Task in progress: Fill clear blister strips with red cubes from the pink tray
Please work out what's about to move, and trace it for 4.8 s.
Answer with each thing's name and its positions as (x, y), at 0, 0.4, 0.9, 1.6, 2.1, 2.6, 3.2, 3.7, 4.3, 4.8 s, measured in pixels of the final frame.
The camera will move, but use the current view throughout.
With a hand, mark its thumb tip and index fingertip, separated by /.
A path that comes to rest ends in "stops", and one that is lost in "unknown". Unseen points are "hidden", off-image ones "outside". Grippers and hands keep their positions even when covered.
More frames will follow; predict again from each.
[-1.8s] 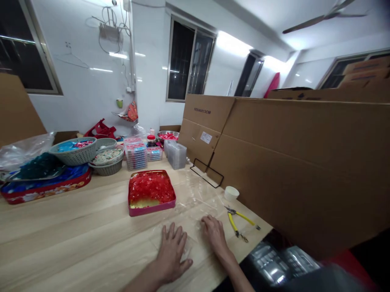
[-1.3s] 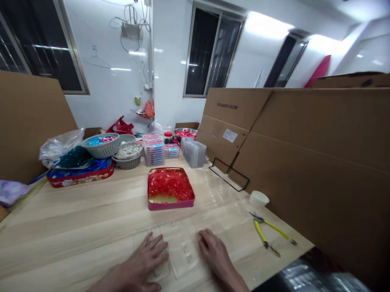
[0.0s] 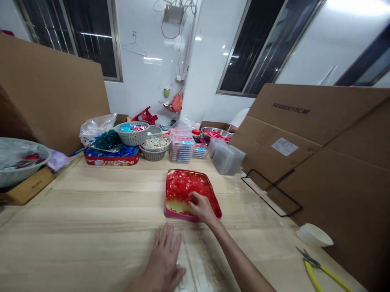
clear blister strip: (169, 260) (172, 277) (172, 277) (172, 272) (170, 262) stops
red cube: hidden (178, 243) (177, 257) (171, 242) (170, 234) stops
red cube: hidden hidden hidden hidden hidden hidden (192, 204) (171, 242) stops
left hand: (177, 269)/(181, 234) (175, 252)/(179, 245) (178, 257)/(171, 256) (172, 270)/(176, 261) (170, 267)/(172, 258) (168, 269)/(171, 255) (168, 271)/(171, 262) (171, 274)/(172, 270) (170, 271)/(172, 269) (173, 250)/(174, 237)
right hand: (190, 202)/(188, 199) (180, 246)/(179, 242) (177, 259)/(175, 265) (174, 236)/(171, 242) (186, 216)/(182, 218) (196, 206)/(192, 205) (192, 208)/(189, 207) (174, 244)/(170, 251) (187, 215)/(185, 214) (181, 233)/(181, 228)

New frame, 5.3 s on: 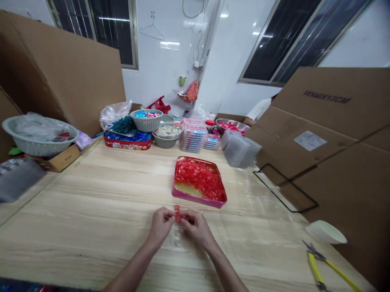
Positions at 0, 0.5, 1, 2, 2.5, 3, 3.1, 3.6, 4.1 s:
red cube: hidden hidden hidden (184, 184) (179, 238) (177, 233) stops
left hand: (174, 218)/(176, 219) (167, 225)/(174, 223) (167, 226)/(174, 224) (168, 225)/(174, 225) (168, 226)/(174, 226) (168, 227)/(175, 227) (168, 226)/(175, 227) (172, 234)/(173, 236) (173, 233)/(175, 238)
right hand: (181, 220)/(176, 217) (179, 223)/(176, 229) (179, 222)/(175, 226) (183, 185)/(183, 187) (179, 240)/(178, 240) (180, 235)/(174, 237) (180, 236)/(173, 240) (178, 236)/(173, 235) (179, 236)/(175, 235)

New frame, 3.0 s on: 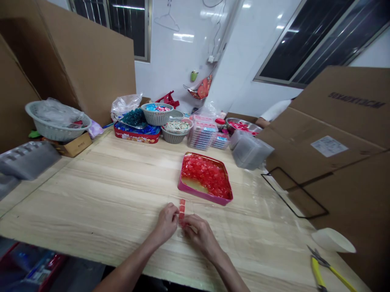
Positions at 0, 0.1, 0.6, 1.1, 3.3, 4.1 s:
left hand: (174, 217)/(180, 218) (174, 217)/(180, 218) (177, 224)/(179, 226) (178, 223)/(180, 228) (183, 215)/(180, 217) (180, 220)/(180, 223)
right hand: (186, 226)/(179, 227) (185, 226)/(179, 229) (183, 226)/(179, 225) (184, 226)/(181, 225) (351, 183)/outside (190, 181)/(187, 181)

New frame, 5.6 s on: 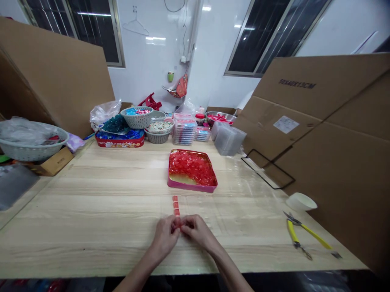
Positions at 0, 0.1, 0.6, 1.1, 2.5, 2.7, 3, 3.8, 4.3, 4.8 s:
clear blister strip: (175, 216) (175, 216) (175, 216) (166, 211) stops
clear blister strip: (205, 218) (205, 218) (205, 218) (201, 218) (193, 220) stops
red cube: (175, 204) (175, 204) (175, 204) (170, 202) stops
red cube: (177, 212) (177, 212) (177, 212) (168, 209) stops
red cube: (177, 220) (177, 220) (172, 218) (166, 217) hidden hidden hidden hidden (165, 216) (165, 216)
red cube: (179, 226) (179, 227) (178, 225) (166, 225) hidden hidden hidden hidden (164, 224) (164, 224)
red cube: hidden hidden hidden hidden (193, 201) (194, 200) (195, 202) (193, 209) (191, 201) (192, 201)
left hand: (178, 229)/(181, 229) (177, 230)/(181, 230) (175, 229)/(177, 227) (196, 231)/(195, 220) (194, 201)/(191, 197) (195, 199)/(191, 199) (196, 200)/(192, 201) (194, 212)/(194, 204) (188, 218)/(191, 212) (187, 217)/(192, 214)
right hand: (181, 229)/(181, 231) (184, 229)/(181, 230) (181, 220)/(175, 227) (207, 182)/(202, 182) (195, 201)/(193, 199) (195, 203)/(194, 198) (195, 202)/(195, 201) (194, 213)/(190, 207) (194, 201)/(191, 203) (206, 182)/(201, 183)

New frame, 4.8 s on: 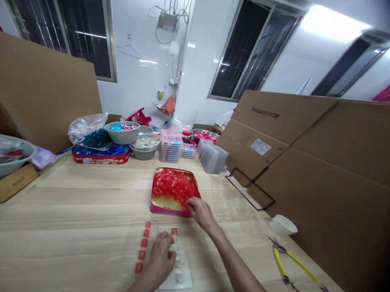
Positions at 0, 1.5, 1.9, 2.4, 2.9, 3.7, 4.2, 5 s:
red cube: hidden hidden hidden hidden hidden (177, 224) (179, 244) (177, 249)
left hand: (168, 253)/(174, 249) (178, 236)/(178, 241) (184, 239)/(180, 248) (169, 226)/(170, 238) (176, 242)/(178, 236) (177, 231)/(176, 230) (179, 244)/(177, 247) (178, 247)/(175, 247)
right hand: (190, 206)/(185, 207) (179, 242)/(178, 233) (180, 245)/(180, 241) (183, 240)/(181, 244) (181, 210)/(176, 212) (179, 221)/(178, 221) (180, 247)/(178, 241) (170, 204)/(165, 204)

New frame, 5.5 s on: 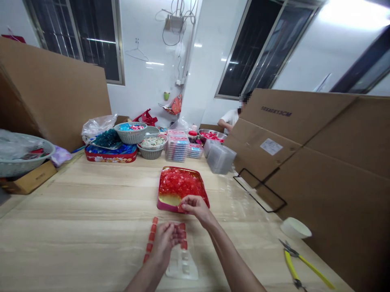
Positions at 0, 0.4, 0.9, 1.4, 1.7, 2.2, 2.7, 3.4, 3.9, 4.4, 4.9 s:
red cube: (181, 207) (185, 237) (186, 246) (184, 245) (186, 250) (187, 255) (184, 252) (185, 255) stops
left hand: (177, 222)/(179, 226) (187, 238)/(182, 239) (188, 246)/(182, 245) (184, 241)/(179, 239) (186, 248)/(182, 241) (183, 258)/(187, 251) (179, 254)/(186, 254) (183, 255)/(188, 264) (183, 252)/(186, 258) (181, 245)/(184, 245) (179, 246)/(183, 250)
right hand: (180, 206)/(179, 205) (187, 238)/(185, 237) (184, 244)/(185, 240) (184, 245)/(185, 242) (186, 252)/(189, 248) (192, 258)/(192, 258) (190, 256)/(187, 256) (206, 214)/(201, 214) (202, 203)/(197, 201) (204, 204)/(200, 203) (196, 203)/(194, 201)

